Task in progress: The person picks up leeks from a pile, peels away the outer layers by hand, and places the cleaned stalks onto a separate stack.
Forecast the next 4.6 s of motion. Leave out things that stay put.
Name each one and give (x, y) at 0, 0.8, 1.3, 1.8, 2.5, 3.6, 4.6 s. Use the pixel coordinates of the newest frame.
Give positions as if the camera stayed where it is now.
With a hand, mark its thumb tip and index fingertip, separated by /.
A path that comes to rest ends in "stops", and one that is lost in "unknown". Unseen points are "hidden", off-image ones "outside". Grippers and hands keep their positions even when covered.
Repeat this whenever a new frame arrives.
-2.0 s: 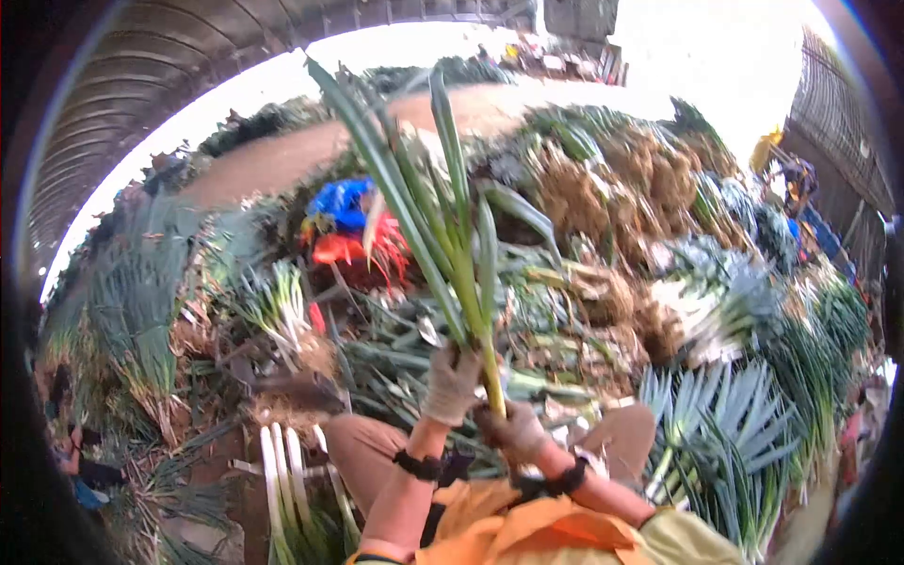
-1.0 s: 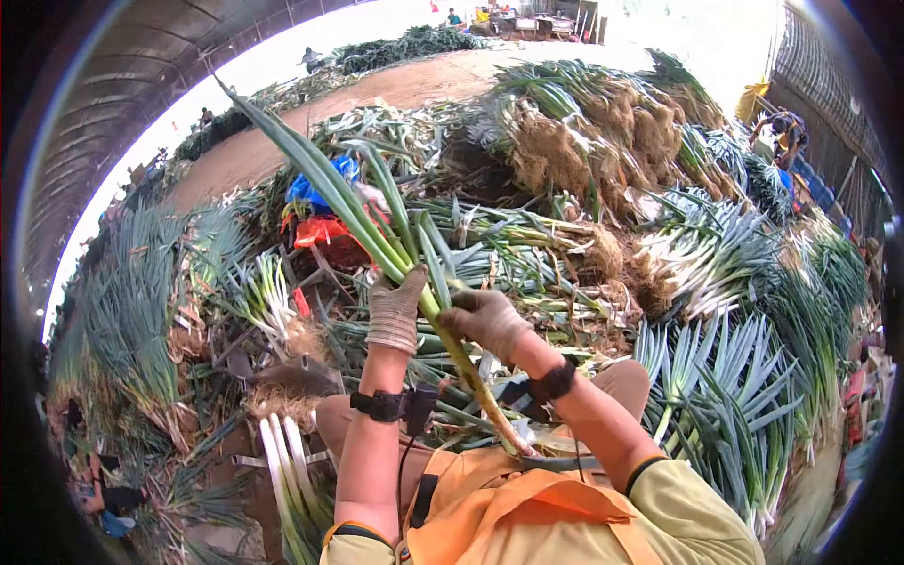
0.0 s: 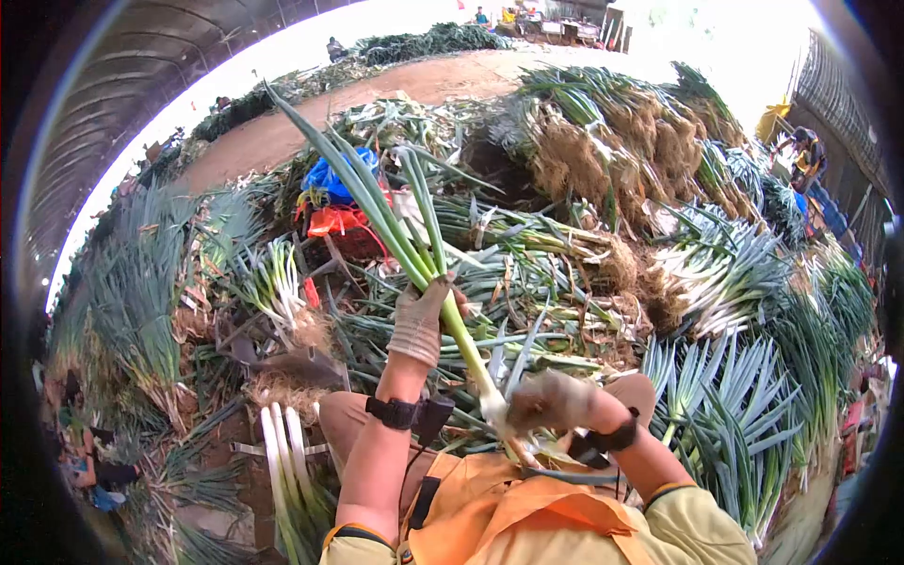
leek with a bent leaf: (442, 301) (424, 309) (431, 316) (322, 242) (389, 300) (425, 324) (418, 332)
left hand: (447, 276)/(449, 275) (423, 288)/(430, 283) (429, 289)/(427, 282) (302, 195)/(296, 194) (368, 255)/(387, 238) (424, 297)/(407, 281) (414, 306)/(406, 309)
right hand: (515, 420)/(510, 415) (573, 273)/(568, 273) (481, 410)/(470, 380) (536, 425)/(532, 418) (472, 414)/(454, 394) (480, 400)/(484, 400) (564, 386)/(557, 384)

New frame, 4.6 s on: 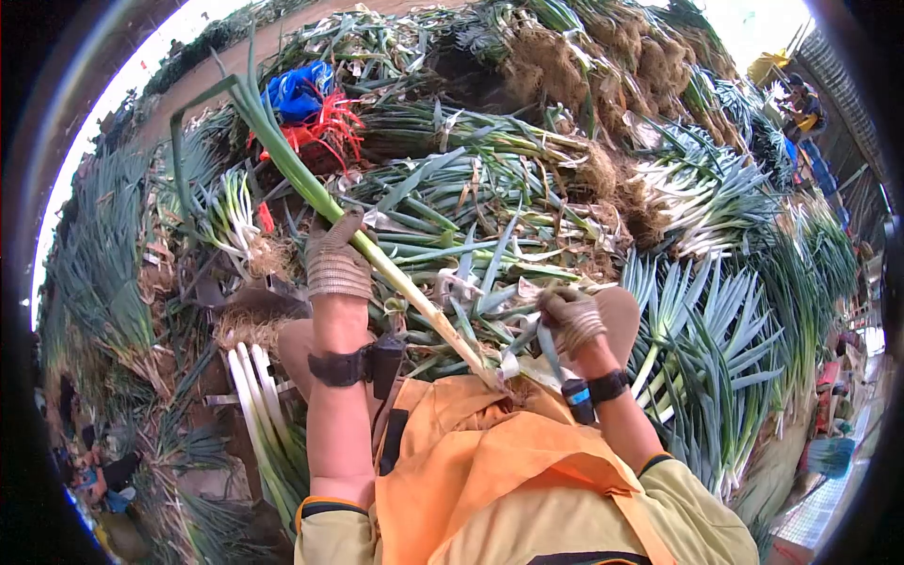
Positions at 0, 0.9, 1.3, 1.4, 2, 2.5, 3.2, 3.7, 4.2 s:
leek with a bent leaf: (362, 243) (393, 236) (390, 240) (390, 237) (352, 234) (232, 193) (367, 231) (386, 220) (387, 209)
left hand: (354, 213)/(347, 217) (380, 223)/(386, 196) (377, 207)/(364, 183) (377, 207)/(364, 183) (320, 190)/(313, 167) (182, 146)/(191, 133) (336, 191)/(348, 157) (369, 193)/(396, 178) (412, 242)/(404, 192)
right hand: (539, 300)/(532, 297) (461, 325)/(459, 327) (518, 308)/(506, 314) (531, 308)/(518, 312) (494, 351)/(490, 344) (511, 322)/(505, 316) (432, 304)/(432, 291) (447, 338)/(435, 311) (451, 318)/(455, 288)

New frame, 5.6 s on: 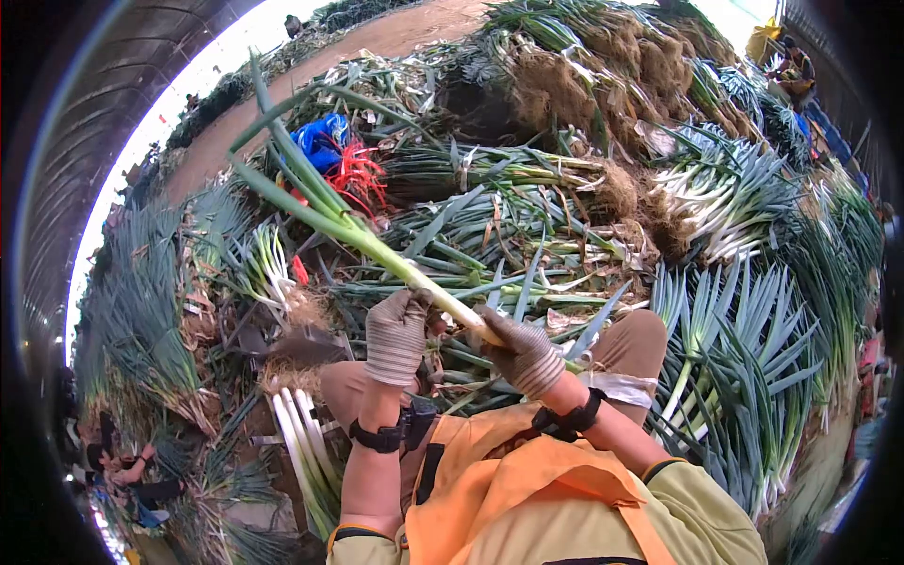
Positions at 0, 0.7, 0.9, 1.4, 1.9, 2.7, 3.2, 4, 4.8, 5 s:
leek with a bent leaf: (391, 261) (389, 264) (397, 255) (355, 275) (300, 255) (345, 292) (364, 307) (332, 308) (274, 288) hidden
left hand: (431, 296)/(432, 301) (458, 316)/(451, 301) (502, 386)/(501, 384) (336, 254)/(344, 225) (261, 209)/(273, 198) (319, 246)/(322, 239) (349, 266)/(346, 257) (309, 274)/(309, 279) (281, 310)/(292, 310) (278, 313)/(279, 316)
right hand: (481, 349)/(472, 313) (482, 344)/(476, 309) (483, 345)/(480, 309) (448, 351)/(436, 319) (538, 366)/(538, 359) (516, 363)/(512, 353) (426, 375)/(430, 368) (465, 407)/(467, 403) (540, 303)/(543, 304) (561, 280)/(572, 284)

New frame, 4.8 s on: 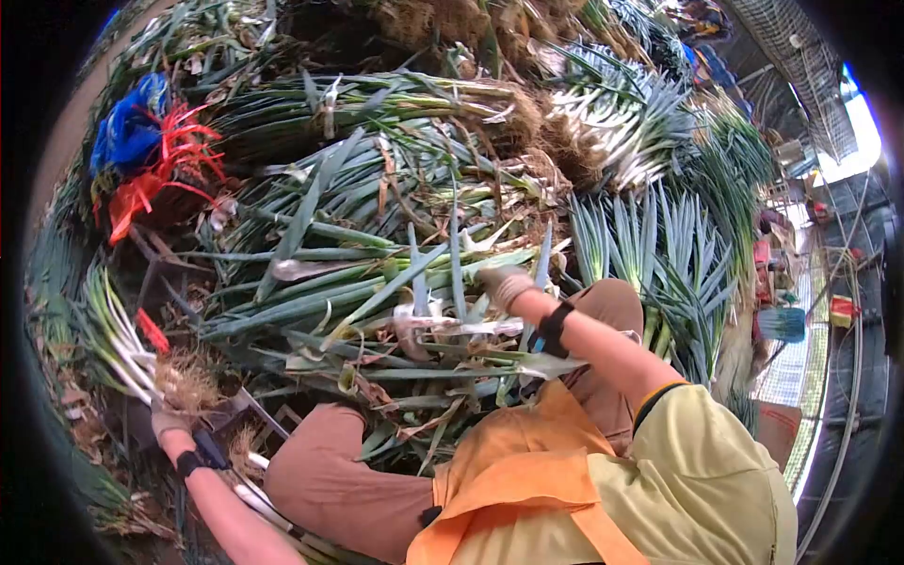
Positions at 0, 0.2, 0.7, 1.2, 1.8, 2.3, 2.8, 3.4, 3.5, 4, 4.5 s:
leek with long straight leaves: hidden hidden (429, 271) (431, 275) (431, 283) (490, 147) (374, 298) (506, 248) (515, 248) (445, 316) (375, 372)
left hand: (156, 395)/(167, 385) (158, 409)/(159, 408) (344, 299)/(342, 289) (402, 321)/(409, 314) (408, 329)/(408, 317) (454, 280)/(452, 274) (426, 307)/(414, 289) (468, 407)/(462, 375) (457, 411)/(427, 379) (483, 363)/(497, 322) (463, 404)/(436, 389)
right hand: (487, 286)/(488, 283) (493, 243)/(504, 244) (461, 262)/(461, 263) (462, 265)/(460, 263) (471, 280)/(466, 275) (509, 171)/(508, 157) (448, 254)/(438, 256) (561, 425)/(552, 396) (562, 410)/(556, 380) (537, 429)/(526, 399) (544, 455)/(526, 444)

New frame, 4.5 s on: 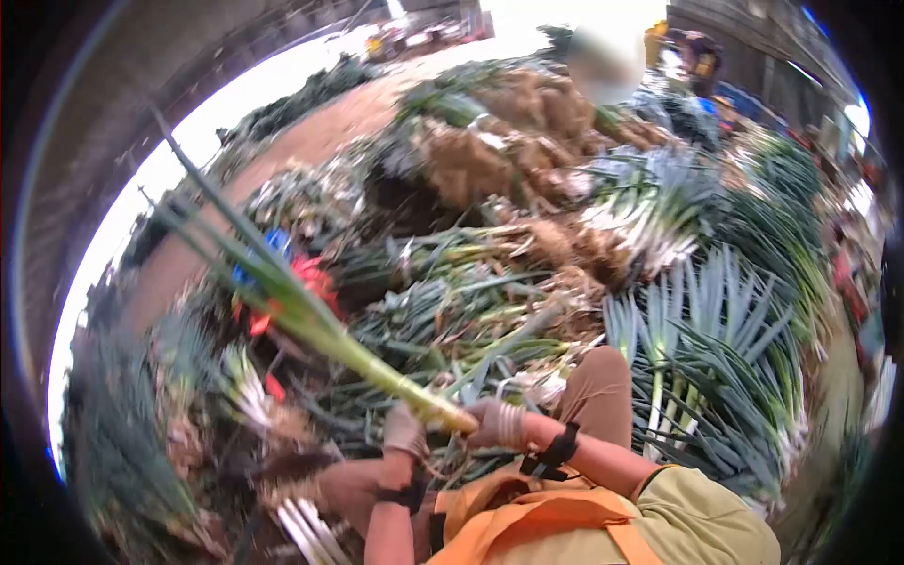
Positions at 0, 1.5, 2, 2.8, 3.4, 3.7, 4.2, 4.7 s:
leek with long straight leaves: (360, 360) (359, 338) (365, 345) (278, 368) (252, 380) (235, 398) (340, 371) (380, 369)
left hand: (429, 415)/(418, 407) (389, 389)/(394, 383) (430, 425)/(431, 424) (241, 324)/(251, 303) (215, 340)/(216, 344) (202, 358)/(208, 367) (329, 351)/(325, 334) (375, 353)/(366, 340)
right hand: (462, 444)/(450, 433) (460, 400)/(444, 405) (457, 398)/(438, 405) (486, 404)/(473, 396) (549, 467)/(550, 471) (583, 438)/(574, 443) (397, 406)/(392, 387) (427, 420)/(429, 415)

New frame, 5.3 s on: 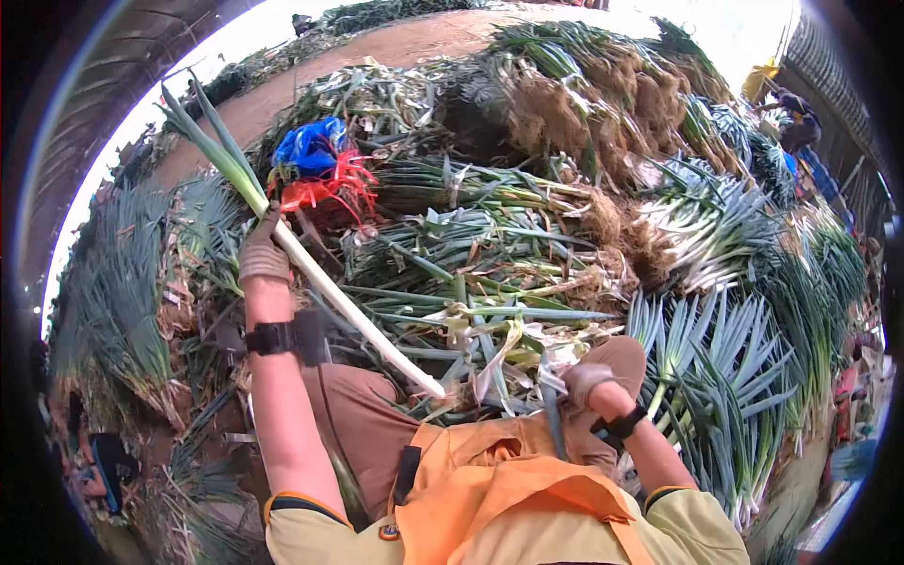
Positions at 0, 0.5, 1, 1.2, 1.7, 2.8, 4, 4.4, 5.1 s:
leek with long straight leaves: (290, 243) (381, 262) (400, 261) (394, 272) (405, 275) (418, 276) (295, 252) (365, 288) (524, 196)
left hand: (276, 204)/(278, 215) (368, 221)/(375, 214) (399, 216)/(391, 208) (390, 221)/(384, 218) (410, 225)/(396, 220) (417, 224)/(408, 224) (270, 185)/(277, 194) (287, 214)/(293, 223) (559, 166)/(545, 137)
right hand: (563, 387)/(568, 382) (441, 352)/(431, 343) (453, 297)/(456, 300) (617, 288)/(611, 282) (428, 325)/(436, 317) (460, 317)/(460, 328) (494, 375)/(489, 365) (504, 383)/(481, 376) (528, 340)/(532, 322)

